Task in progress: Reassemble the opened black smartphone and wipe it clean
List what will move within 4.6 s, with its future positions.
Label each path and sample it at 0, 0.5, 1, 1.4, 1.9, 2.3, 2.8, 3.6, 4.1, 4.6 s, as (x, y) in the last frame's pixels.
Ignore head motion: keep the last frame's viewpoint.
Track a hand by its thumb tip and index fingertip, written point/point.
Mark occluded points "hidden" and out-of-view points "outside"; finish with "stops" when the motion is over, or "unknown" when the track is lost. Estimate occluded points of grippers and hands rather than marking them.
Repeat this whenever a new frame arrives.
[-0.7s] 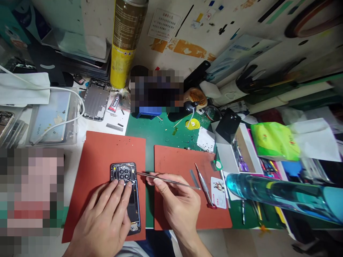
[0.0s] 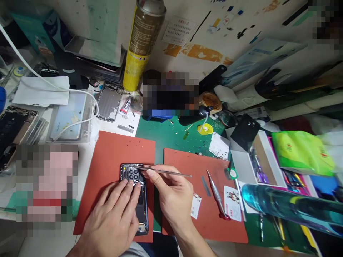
metal tweezers: (163, 171) (162, 174) (164, 172) (162, 172) (170, 150) (162, 145) (162, 173) (160, 173) (160, 174) (171, 169)
right hand: (148, 169)/(149, 168) (145, 172)/(150, 170) (147, 170)/(150, 168) (147, 170)/(148, 169) (159, 148)/(157, 147) (150, 144)/(147, 144) (148, 172)/(150, 171) (145, 172)/(146, 170) (146, 172)/(146, 171) (154, 165)/(155, 164)

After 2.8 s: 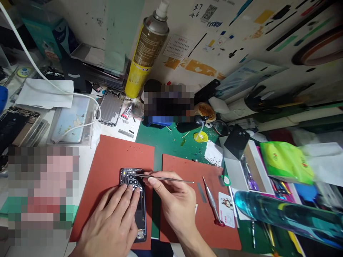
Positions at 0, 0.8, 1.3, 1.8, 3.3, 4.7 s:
metal tweezers: (163, 178) (161, 178) (161, 179) (172, 175) (170, 194) (177, 188)
left hand: (136, 213)/(141, 191) (135, 214)/(140, 192) (136, 213)/(141, 191) (135, 213)/(141, 191) (131, 211)/(139, 191) (130, 209)/(139, 192)
right hand: (150, 177)/(152, 176) (147, 177)/(147, 175) (147, 177)/(148, 176) (156, 171)/(157, 169) (155, 190)/(157, 190) (163, 184)/(165, 183)

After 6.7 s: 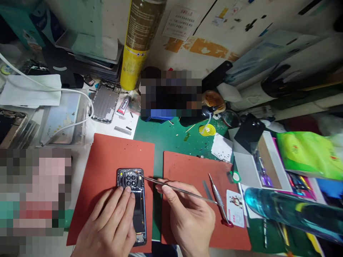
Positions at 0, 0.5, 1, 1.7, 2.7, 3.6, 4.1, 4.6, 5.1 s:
metal tweezers: (180, 190) (180, 191) (180, 192) (181, 193) (181, 194) (169, 155) (148, 154) (147, 149) (144, 154)
right hand: (163, 186)/(166, 184) (165, 187)/(165, 186) (164, 187)/(166, 185) (166, 187)/(168, 186) (164, 189)/(165, 188) (154, 152)/(149, 151) (137, 153)/(131, 154) (137, 149)/(132, 152) (132, 153)/(127, 155)

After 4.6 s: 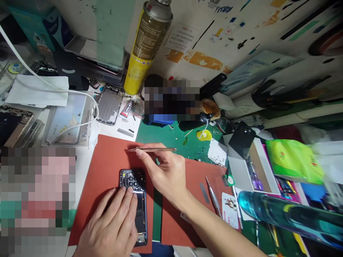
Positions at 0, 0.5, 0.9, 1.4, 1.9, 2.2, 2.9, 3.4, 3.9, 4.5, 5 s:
metal tweezers: (152, 150) (148, 155) (158, 171) (154, 170) (154, 171) (166, 157) (157, 150) (143, 161) (139, 160) (147, 169) (155, 181)
right hand: (141, 150)/(137, 153) (137, 154)/(132, 155) (144, 173)/(143, 172) (139, 172)/(139, 172) (139, 173)/(140, 170) (152, 156)/(149, 154) (145, 150)/(141, 150) (129, 168)/(134, 173) (127, 165)/(133, 171) (134, 174)/(137, 179) (140, 183)/(137, 180)

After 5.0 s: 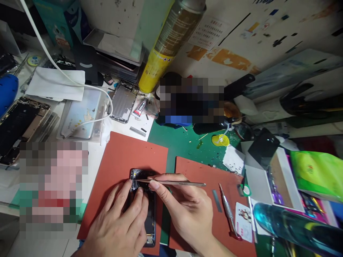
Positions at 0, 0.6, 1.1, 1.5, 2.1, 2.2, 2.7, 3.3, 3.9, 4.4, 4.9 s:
metal tweezers: (170, 183) (184, 158) (186, 156) (190, 160) (157, 170) (156, 170) (157, 169) (180, 170) (181, 152) stops
right hand: (154, 183)/(152, 181) (168, 154)/(166, 153) (170, 152)/(168, 152) (171, 158)/(171, 161) (143, 173)/(150, 180) (143, 172)/(150, 179) (143, 171)/(149, 178) (164, 173)/(166, 172) (165, 151)/(165, 149) (164, 151)/(165, 150) (163, 149)/(163, 148)

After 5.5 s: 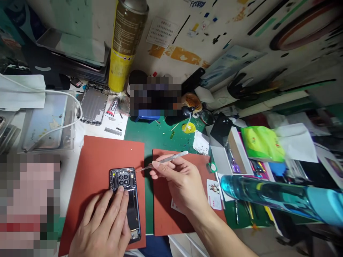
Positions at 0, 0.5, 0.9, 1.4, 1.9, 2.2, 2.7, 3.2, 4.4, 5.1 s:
metal tweezers: (164, 161) (160, 160) (164, 163) (169, 180) (168, 179) (168, 180) (167, 178) (151, 183) (141, 202) (140, 200)
right hand: (154, 163)/(157, 163) (150, 160)/(153, 162) (155, 164)/(157, 163) (157, 178)/(161, 175) (155, 178)/(158, 176) (155, 177)/(158, 175) (155, 176)/(158, 174) (154, 190)/(155, 182) (149, 216)/(135, 204) (148, 214)/(137, 202)

